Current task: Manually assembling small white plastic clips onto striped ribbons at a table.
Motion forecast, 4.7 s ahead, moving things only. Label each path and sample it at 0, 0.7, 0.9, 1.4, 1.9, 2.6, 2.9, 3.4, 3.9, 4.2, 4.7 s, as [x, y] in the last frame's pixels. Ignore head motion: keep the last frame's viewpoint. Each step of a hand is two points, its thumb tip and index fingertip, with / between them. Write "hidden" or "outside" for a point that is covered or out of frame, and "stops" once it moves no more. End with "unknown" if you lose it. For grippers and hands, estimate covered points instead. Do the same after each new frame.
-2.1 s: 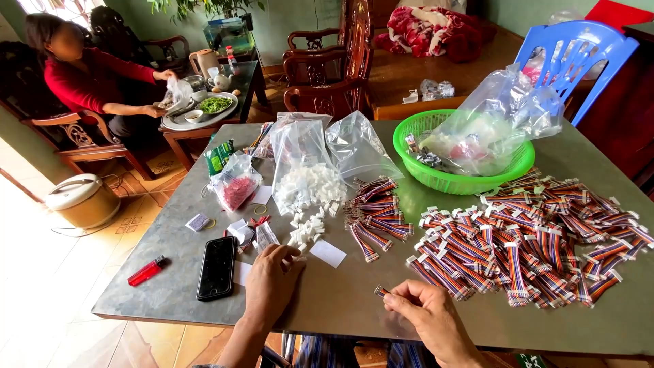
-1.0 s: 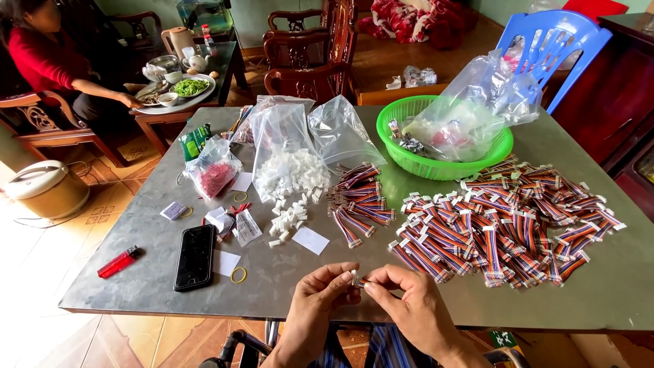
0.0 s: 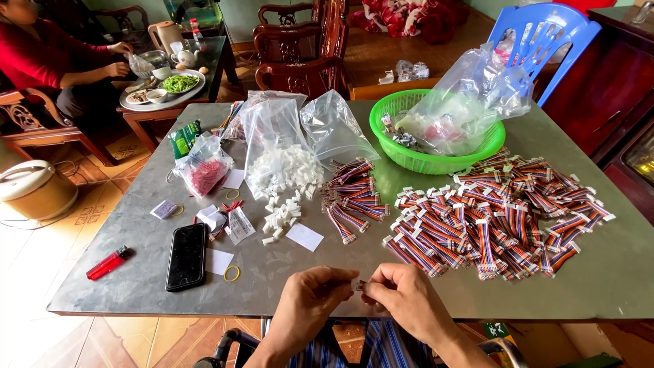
striped ribbon cable: [365, 287] [362, 286] [361, 284] [362, 285] [360, 285] [363, 281] [373, 263] [385, 261] [399, 259] [408, 257] [408, 257]
striped ribbon cable: [340, 226] [340, 226] [340, 226] [340, 226] [340, 226] [340, 226] [340, 226] [331, 221] [341, 235] [357, 255] [364, 282]
small white plastic clip: [356, 285] [352, 284] [352, 283] [353, 283] [354, 282] [357, 273] [367, 258] [375, 253] [382, 249] stops
left hand: [352, 289]/[359, 276] [346, 285]/[357, 277] [346, 283]/[357, 276] [344, 283]/[357, 277] [349, 278]/[354, 288] [353, 274]/[355, 288] [362, 261]/[360, 238] [323, 251]/[326, 248] [334, 255]/[327, 240] [354, 276]/[339, 252] [358, 305]/[351, 265]
right hand: [363, 286]/[369, 303] [360, 287]/[366, 302] [359, 289]/[365, 305] [361, 290]/[356, 296] [357, 284]/[353, 294] [359, 283]/[359, 294] [371, 268]/[374, 278] [367, 261]/[365, 235] [345, 256]/[349, 248] [347, 274]/[345, 280] [357, 274]/[355, 275]

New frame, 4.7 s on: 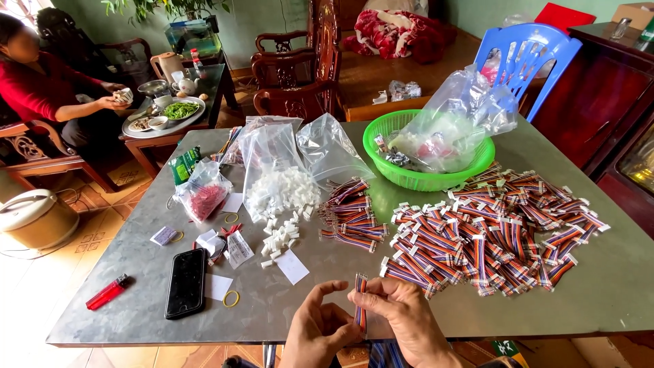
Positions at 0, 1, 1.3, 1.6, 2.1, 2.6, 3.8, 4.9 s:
striped ribbon cable: [361, 304] [361, 333] [363, 339] [345, 313] [372, 294] [358, 298] [360, 302] [361, 307]
small white plastic clip: hidden hidden hidden hidden hidden [342, 294] [348, 299] [352, 305]
left hand: [356, 327]/[349, 287] [357, 307]/[350, 314] [360, 306]/[353, 316] [343, 294]/[338, 309] [267, 266]/[265, 264] [347, 297]/[344, 294] [343, 296]/[354, 290] [348, 307]/[356, 296]
right hand: [354, 296]/[352, 297] [351, 313]/[350, 325] [353, 320]/[357, 333] [346, 309]/[339, 310] [369, 295]/[369, 308] [359, 299]/[354, 307] [360, 302]/[365, 318] [364, 307]/[372, 325]

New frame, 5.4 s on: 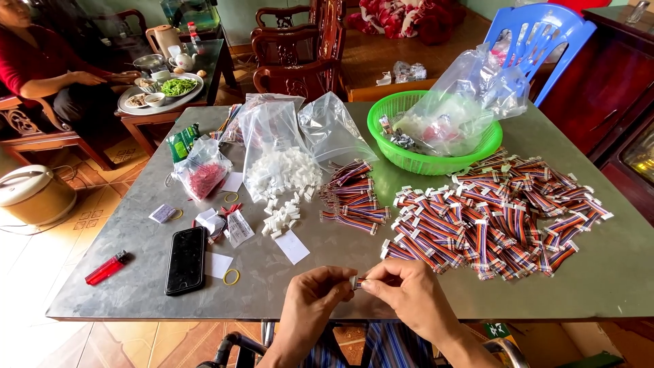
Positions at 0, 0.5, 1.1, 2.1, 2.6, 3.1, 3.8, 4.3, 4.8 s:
striped ribbon cable: [368, 281] [373, 286] [364, 287] [357, 283] [358, 284] [374, 268] [380, 268] [369, 274] [365, 281]
small white plastic clip: [354, 282] [353, 282] [353, 284] [352, 279] [352, 280] [359, 272] [368, 261] [365, 270] hidden
left hand: [351, 283]/[357, 274] [348, 281]/[357, 272] [348, 285]/[356, 277] [345, 273]/[349, 290] [347, 273]/[345, 289] [364, 256]/[358, 268] [338, 239]/[345, 238] [359, 271]/[361, 279] [357, 269]/[348, 288]
right hand: [363, 283]/[364, 290] [361, 290]/[368, 299] [359, 287]/[361, 299] [352, 283]/[351, 294] [352, 286]/[352, 299] [370, 270]/[373, 285] [371, 269]/[374, 284] [364, 277]/[365, 293] [361, 284]/[368, 302]

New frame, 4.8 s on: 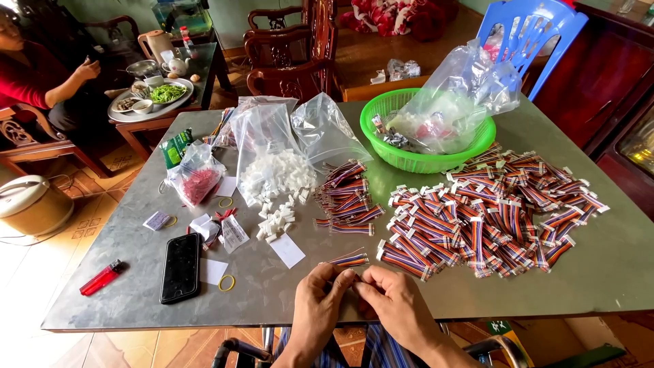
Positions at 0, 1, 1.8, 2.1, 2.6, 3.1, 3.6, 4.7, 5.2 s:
striped ribbon cable: [347, 261] [337, 255] [360, 282] [363, 288] [359, 315] [350, 294] [375, 281] [363, 277] [358, 284]
left hand: [351, 271]/[343, 291] [328, 268]/[333, 266] [357, 297]/[345, 263] [358, 309]/[352, 276] [357, 287]/[351, 292] [348, 276]/[345, 284] [281, 244]/[264, 238] [340, 274]/[344, 274] [342, 275]/[350, 266]
right hand: [356, 286]/[363, 304] [376, 265]/[375, 267] [354, 281]/[358, 293] [357, 281]/[357, 289] [349, 297]/[344, 303] [350, 290]/[343, 292] [367, 273]/[367, 287] [365, 278]/[359, 284] [360, 285]/[359, 296]

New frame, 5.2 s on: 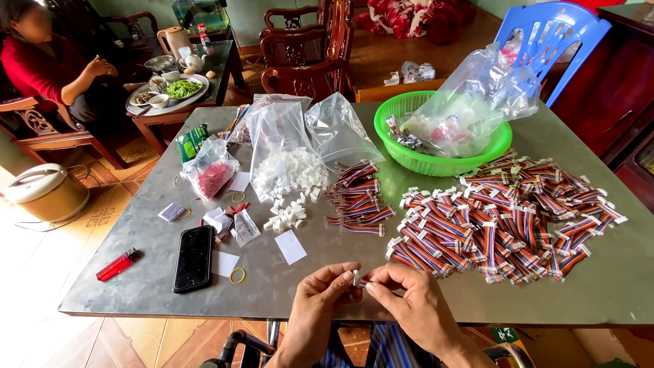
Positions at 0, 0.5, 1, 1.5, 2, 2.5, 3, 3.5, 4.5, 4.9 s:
striped ribbon cable: [368, 283] [369, 287] [374, 292] [377, 289] [373, 289] [374, 290] [372, 290] [366, 287] [377, 273] [412, 253]
small white plastic clip: [356, 277] [359, 284] [364, 290] [361, 286] [363, 287] [362, 287] [360, 288] [361, 283] [368, 268] [398, 247]
left hand: [352, 273]/[360, 265] [356, 279]/[365, 275] [362, 291]/[369, 281] [355, 286]/[363, 278] [357, 289]/[367, 279] [357, 289]/[366, 279] [356, 287]/[365, 279] [356, 279]/[362, 290] [356, 272]/[360, 282] [389, 258]/[381, 230]
right hand: [369, 284]/[368, 294] [369, 287]/[377, 305] [374, 291]/[375, 304] [374, 286]/[376, 291] [370, 289]/[372, 306] [368, 295]/[379, 309] [364, 292]/[369, 304] [363, 286]/[360, 296] [370, 277]/[371, 287] [409, 263]/[406, 244]

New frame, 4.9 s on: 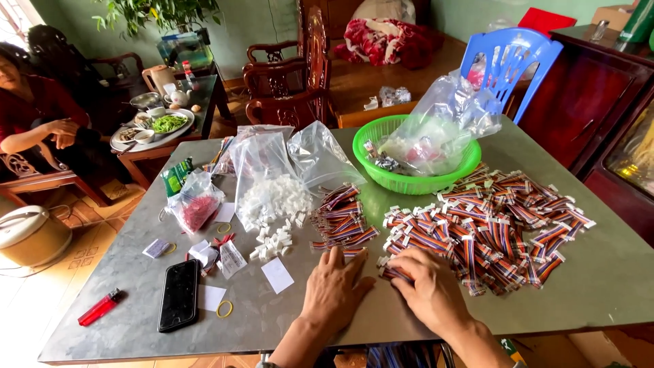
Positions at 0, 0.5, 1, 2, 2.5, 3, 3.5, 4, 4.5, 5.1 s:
striped ribbon cable: [345, 251] [315, 270] [317, 275] [360, 310] [364, 337] [357, 304] [355, 295] [359, 294] [358, 296] [353, 304]
small white plastic clip: hidden hidden hidden hidden hidden hidden [280, 266] [314, 315] [339, 297] [342, 300]
left hand: [374, 280]/[365, 252] [332, 287]/[307, 283] [302, 293]/[307, 280] [360, 335]/[347, 313] [356, 308]/[354, 311] [352, 294]/[350, 294] [291, 258]/[290, 254] [336, 298]/[343, 293] [333, 294]/[342, 283] [337, 296]/[347, 288]
right hand: [394, 282]/[390, 264] [393, 279]/[390, 262] [379, 277]/[387, 263] [353, 304]/[352, 310] [350, 319]/[355, 333] [351, 299]/[351, 311] [355, 297]/[355, 309] [359, 294]/[360, 309] [360, 299]/[363, 312] [355, 305]/[354, 316]

